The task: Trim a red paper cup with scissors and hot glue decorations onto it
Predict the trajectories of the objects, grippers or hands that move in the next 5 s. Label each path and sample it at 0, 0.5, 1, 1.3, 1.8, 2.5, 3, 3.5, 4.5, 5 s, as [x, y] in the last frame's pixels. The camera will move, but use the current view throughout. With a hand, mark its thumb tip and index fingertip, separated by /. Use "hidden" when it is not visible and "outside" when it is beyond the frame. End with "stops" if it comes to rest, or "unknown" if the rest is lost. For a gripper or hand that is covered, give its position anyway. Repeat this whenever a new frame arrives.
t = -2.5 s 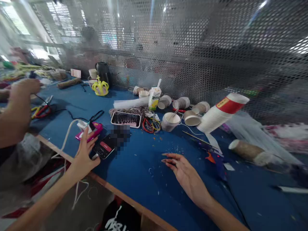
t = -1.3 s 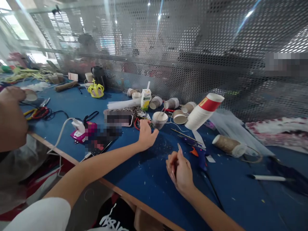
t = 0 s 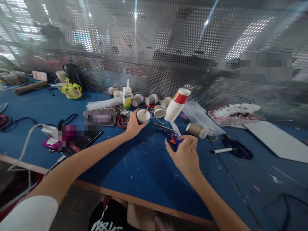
twine-wrapped paper cup with handle: [143, 117] [150, 133] [150, 132] [146, 129] [150, 126] [148, 126] [147, 125] [140, 128] [148, 136] [148, 137]
blue hot glue gun: [173, 141] [183, 140] hidden hidden hidden [182, 142] stops
left hand: [146, 123]/[140, 109] [151, 142]/[149, 123] [150, 139]/[147, 121] [146, 135]/[144, 118] [144, 134]/[146, 127] [145, 132]/[144, 132] [134, 115]/[140, 121] [137, 115]/[143, 115] [158, 118]/[157, 127] [147, 116]/[155, 130]
right hand: [166, 141]/[177, 138] [176, 140]/[185, 140] [154, 133]/[153, 123] [150, 124]/[153, 124] [159, 126]/[156, 125] [155, 122]/[150, 115] [146, 133]/[146, 113] [139, 138]/[141, 118] [144, 142]/[152, 124] [143, 145]/[153, 127]

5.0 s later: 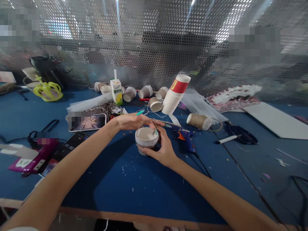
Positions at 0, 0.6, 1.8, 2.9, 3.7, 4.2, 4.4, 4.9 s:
twine-wrapped paper cup with handle: [146, 140] [151, 132] [147, 142] [146, 143] [149, 135] [149, 138] stops
left hand: [143, 116]/[154, 130] [158, 122]/[172, 125] [148, 111]/[155, 124] [136, 96]/[139, 109] [159, 114]/[151, 126] [155, 116]/[152, 121] [152, 113]/[152, 120] [151, 117]/[155, 116]
right hand: [142, 148]/[151, 125] [147, 138]/[159, 120] [143, 147]/[151, 126] [141, 151]/[148, 128] [144, 142]/[154, 120] [144, 144]/[156, 121] [145, 143]/[156, 122] [150, 136]/[155, 125]

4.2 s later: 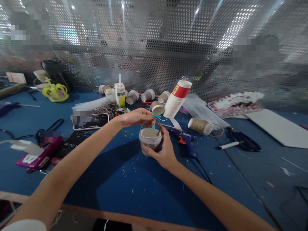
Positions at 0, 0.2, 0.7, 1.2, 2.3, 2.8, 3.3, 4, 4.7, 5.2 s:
twine-wrapped paper cup with handle: [150, 141] [151, 141] [152, 142] [151, 142] [150, 137] [145, 144] [145, 142] [146, 143] [150, 148] [151, 147]
left hand: [156, 119]/[153, 124] [153, 116]/[153, 123] [152, 120]/[156, 119] [150, 122]/[153, 118] [157, 116]/[147, 124] [166, 132]/[155, 138] [169, 121]/[155, 133] [168, 129]/[159, 135] [168, 132]/[163, 144] [160, 136]/[151, 146]
right hand: [145, 146]/[157, 124] [146, 145]/[157, 125] [151, 139]/[156, 128] [149, 140]/[154, 129] [145, 143]/[159, 126] unknown

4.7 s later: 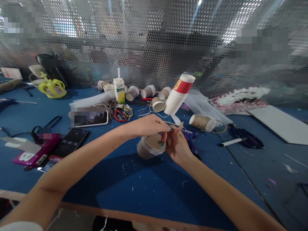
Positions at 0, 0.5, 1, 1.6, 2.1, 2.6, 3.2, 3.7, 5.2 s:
twine-wrapped paper cup with handle: [151, 146] [152, 144] [151, 142] [151, 140] [160, 142] [159, 142] [153, 138] [152, 137] [159, 135]
left hand: [170, 129]/[165, 141] [162, 133]/[152, 143] [157, 111]/[160, 118] [154, 110]/[154, 116] [155, 110]/[153, 120] [155, 112]/[153, 116] [152, 103]/[155, 113] [153, 105]/[158, 110] [156, 109]/[155, 119]
right hand: [177, 126]/[166, 130] [173, 130]/[167, 133] [159, 139]/[159, 124] [158, 135]/[159, 128] [167, 127]/[161, 123] [166, 127]/[160, 122] [162, 129]/[159, 122] [159, 132]/[162, 115] [155, 135]/[170, 116]

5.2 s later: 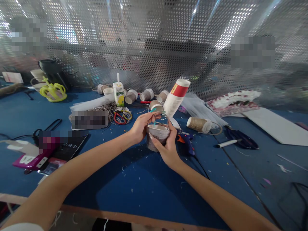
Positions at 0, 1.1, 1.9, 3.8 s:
twine-wrapped paper cup with handle: [157, 137] [157, 136] [156, 137] [152, 140]
left hand: [154, 112]/[153, 121] [150, 110]/[155, 117] [151, 114]/[144, 125] [156, 117]/[145, 124]
right hand: [153, 136]/[168, 119] [151, 139]/[166, 117] [150, 139]/[163, 118] [146, 145]/[157, 123]

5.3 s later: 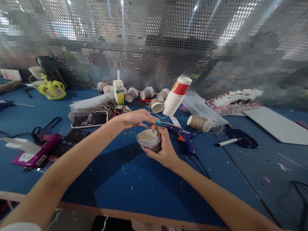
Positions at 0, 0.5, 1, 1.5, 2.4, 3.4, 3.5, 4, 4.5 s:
twine-wrapped paper cup with handle: [150, 141] [151, 140] [150, 140] [150, 140] [158, 139] [160, 134] [160, 133] [154, 141] [154, 142]
left hand: [158, 122]/[154, 129] [158, 118]/[150, 125] [157, 118]/[152, 123] [160, 121]/[153, 124] [152, 101]/[153, 114] [153, 106]/[161, 110] [159, 110]/[166, 110] [160, 108]/[164, 125] [159, 111]/[168, 124]
right hand: [144, 148]/[153, 124] [145, 145]/[156, 122] [146, 145]/[157, 120] [145, 146]/[156, 121] [155, 138]/[170, 116] [153, 137]/[175, 115] [150, 139]/[173, 116] [149, 146]/[159, 122] [146, 145]/[155, 127]

